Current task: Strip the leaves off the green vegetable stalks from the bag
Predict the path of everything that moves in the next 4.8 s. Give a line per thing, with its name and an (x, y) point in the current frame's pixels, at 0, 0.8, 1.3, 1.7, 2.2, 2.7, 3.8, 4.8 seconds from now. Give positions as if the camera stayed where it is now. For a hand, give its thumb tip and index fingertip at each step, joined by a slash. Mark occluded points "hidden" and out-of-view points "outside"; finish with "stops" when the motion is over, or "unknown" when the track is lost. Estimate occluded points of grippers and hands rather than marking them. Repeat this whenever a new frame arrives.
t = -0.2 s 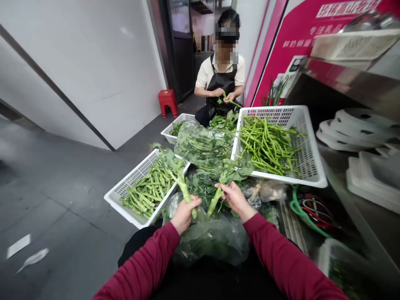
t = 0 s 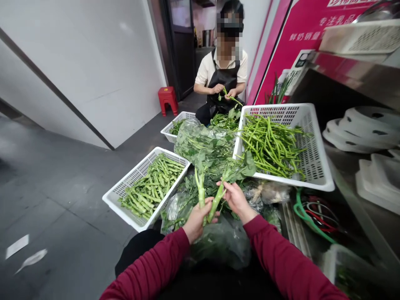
thick green vegetable stalk: (201, 188) (188, 184) (186, 188) (193, 186) (205, 192) (210, 192) (201, 189) (195, 184)
thick green vegetable stalk: (219, 193) (209, 180) (204, 180) (213, 184) (222, 190) (229, 191) (220, 190) (217, 183)
left hand: (212, 203)/(212, 200) (202, 194)/(199, 194) (198, 197)/(197, 196) (206, 200)/(203, 198) (209, 206)/(210, 207) (212, 209)/(213, 210) (209, 202)/(206, 203) (205, 200)/(201, 197)
right hand: (225, 182)/(222, 180) (206, 203)/(201, 205) (216, 177)/(220, 176) (224, 172)/(226, 173) (229, 172)/(228, 170) (230, 177)/(228, 174) (234, 181)/(238, 179) (232, 173)/(231, 173)

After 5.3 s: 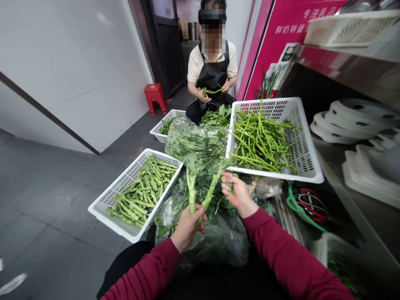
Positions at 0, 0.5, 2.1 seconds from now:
thick green vegetable stalk: (192, 193) (199, 201) (213, 216)
thick green vegetable stalk: (212, 188) (217, 197) hidden
left hand: (204, 208)/(201, 209) (206, 214)/(205, 218) (217, 237)/(213, 243)

